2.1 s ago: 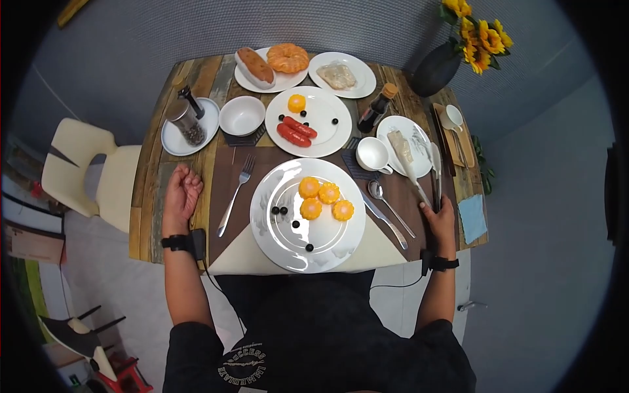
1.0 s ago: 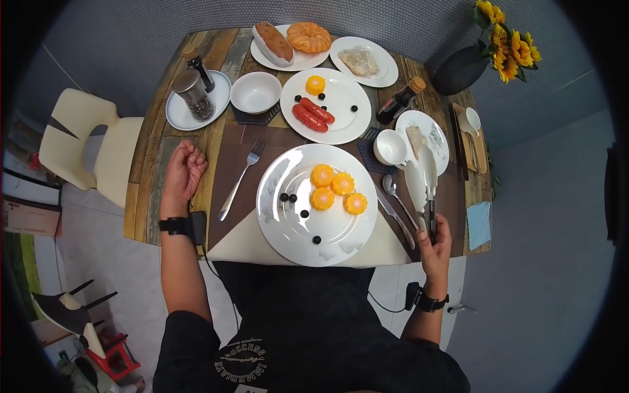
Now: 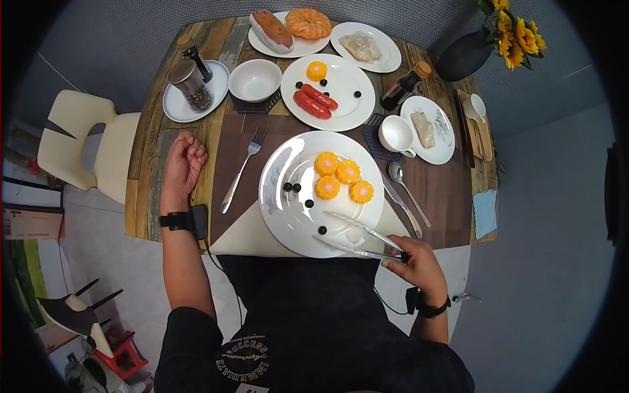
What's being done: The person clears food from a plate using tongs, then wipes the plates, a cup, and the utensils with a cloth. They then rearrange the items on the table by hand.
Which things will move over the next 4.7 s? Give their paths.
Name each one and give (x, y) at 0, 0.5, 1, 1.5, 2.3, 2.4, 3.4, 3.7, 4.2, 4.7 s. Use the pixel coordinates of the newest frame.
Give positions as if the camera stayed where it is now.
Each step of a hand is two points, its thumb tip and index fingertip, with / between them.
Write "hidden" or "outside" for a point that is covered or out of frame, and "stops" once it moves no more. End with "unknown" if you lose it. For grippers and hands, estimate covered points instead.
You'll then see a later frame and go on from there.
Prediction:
metal tongs with white tips: (362, 241) (348, 228) (344, 225) (336, 219) (326, 223) (325, 222) (316, 221) (319, 220) (379, 195) (390, 190)
dark blueberry: (322, 230) (316, 210) (316, 208) (307, 199) (297, 204) (293, 215) stops
dark blueberry: (309, 203) (309, 203) (308, 203) (298, 194) (287, 201) stops
right hand: (383, 267)/(387, 240) (367, 252)/(372, 231) (365, 251)/(369, 234) (358, 246)/(362, 229) (348, 249)/(354, 227) (347, 250)/(356, 225) (331, 253)/(345, 222) (333, 253)/(346, 220) (374, 237)/(395, 208) (385, 236)/(409, 204)

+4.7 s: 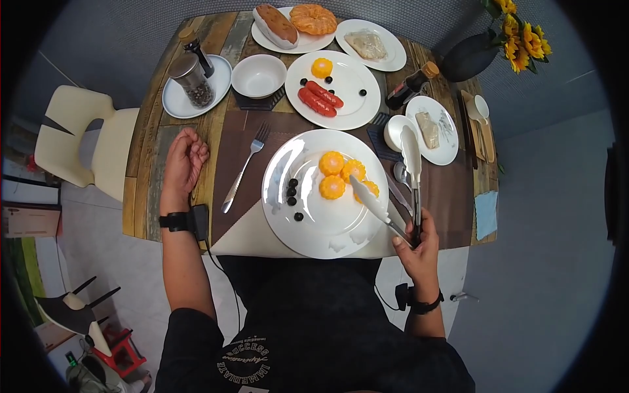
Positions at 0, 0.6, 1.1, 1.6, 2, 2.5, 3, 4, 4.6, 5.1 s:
metal tongs with white tips: (396, 192) (403, 117) (387, 111) (365, 162) (344, 177) (378, 103) (360, 95) (340, 175) (399, 190) (396, 213)
dark blueberry: (363, 92) (363, 92) (358, 93) (325, 135) (294, 174) stops
dark blueberry: (328, 80) (328, 80) (328, 80) (328, 80) (328, 80) (328, 80) (327, 80) hidden (313, 159) (313, 159)
right hand: (391, 238)/(415, 206) (423, 144)/(433, 134) (405, 134)/(413, 130) (393, 185)/(399, 171) (371, 206)/(377, 187) (398, 128)/(408, 117) (377, 115)/(386, 110) (365, 204)/(372, 185) (400, 228)/(416, 203) (406, 243)/(418, 221)

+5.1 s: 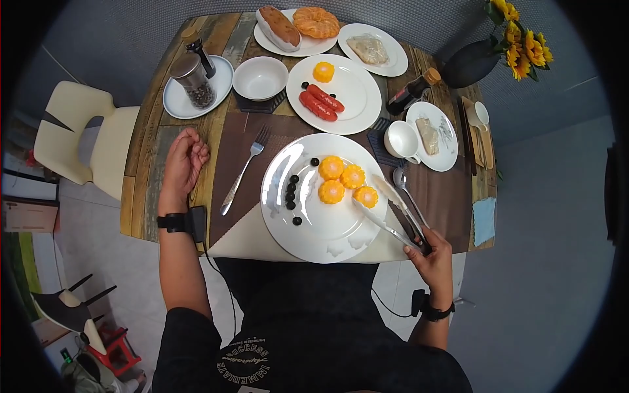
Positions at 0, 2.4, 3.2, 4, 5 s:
metal tongs with white tips: (395, 218) (387, 115) (384, 197) (396, 107) (394, 105)
yellow corn piece: (353, 177) (353, 177) (353, 177) (369, 82) (355, 80)
right hand: (404, 249)/(417, 227) (400, 143)/(414, 132) (406, 225)/(412, 204) (411, 132)/(422, 128) (407, 130)/(418, 126)

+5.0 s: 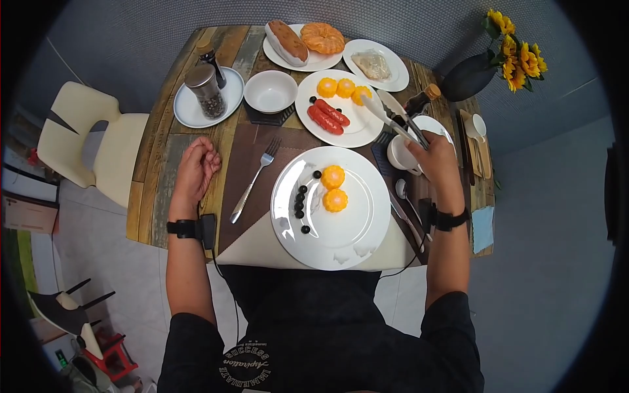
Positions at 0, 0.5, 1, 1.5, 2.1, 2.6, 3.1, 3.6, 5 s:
metal tongs with white tips: (397, 120) (402, 164) (389, 147) (357, 140) (356, 139) (378, 225) (368, 242) (387, 221) (442, 187)
red sausage: (324, 121) (324, 121) (324, 121) (324, 121) (322, 120) (338, 205) (326, 227) stops
right hand: (409, 143)/(419, 139) (411, 191)/(425, 176) (405, 175)/(415, 161) (377, 163)/(388, 148) (375, 165)/(386, 151) (403, 248)/(408, 229) (389, 264)/(396, 243) (401, 252)/(411, 228) (467, 229)/(462, 233)

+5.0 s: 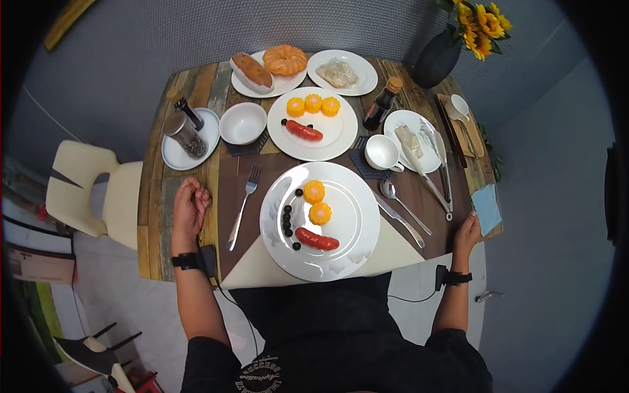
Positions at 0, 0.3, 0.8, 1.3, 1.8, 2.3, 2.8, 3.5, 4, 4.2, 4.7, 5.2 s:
metal tongs with white tips: (432, 175) (432, 175) (432, 175) (432, 175) (432, 175) (432, 175) (432, 175) (439, 171) (436, 167) (441, 148) (396, 78) (390, 74)
narrow pale wrapped pastry: (409, 140) (409, 140) (409, 140) (409, 140) (409, 140) (409, 140) (409, 140) (409, 140) (410, 143) (417, 126) (370, 67) (359, 72)
right hand: (469, 213)/(464, 218) (470, 219)/(466, 216) (469, 216)/(466, 216) (471, 218)/(468, 218) (469, 219)/(466, 218) (465, 215)/(463, 215) (446, 208)/(460, 195) (446, 201)/(453, 196) (449, 195)/(453, 193) (453, 178)/(456, 175) (408, 91)/(415, 93) (404, 90)/(411, 94)

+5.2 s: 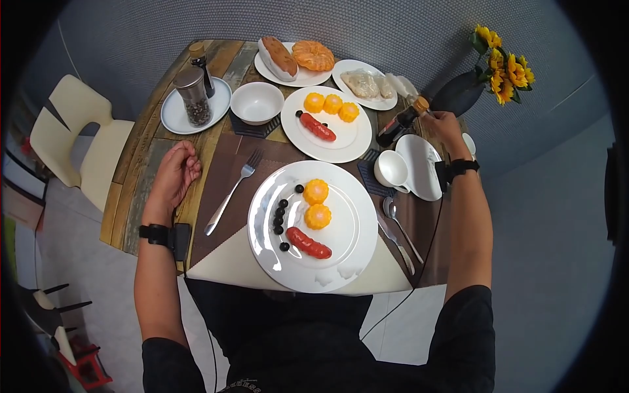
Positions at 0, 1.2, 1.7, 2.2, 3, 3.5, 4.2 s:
metal tongs with white tips: (411, 98) (327, 71) (327, 69) (378, 42) (450, 203) (459, 221) (440, 212)
round orange bread: (313, 56) (313, 56) (313, 54) (339, 9) (423, 165) stops
right hand: (424, 116)/(428, 121) (345, 86)/(351, 85) (347, 82)/(348, 85) (401, 76)/(414, 71) (458, 234)/(470, 220) (461, 250)/(479, 233) (437, 237)/(453, 228)

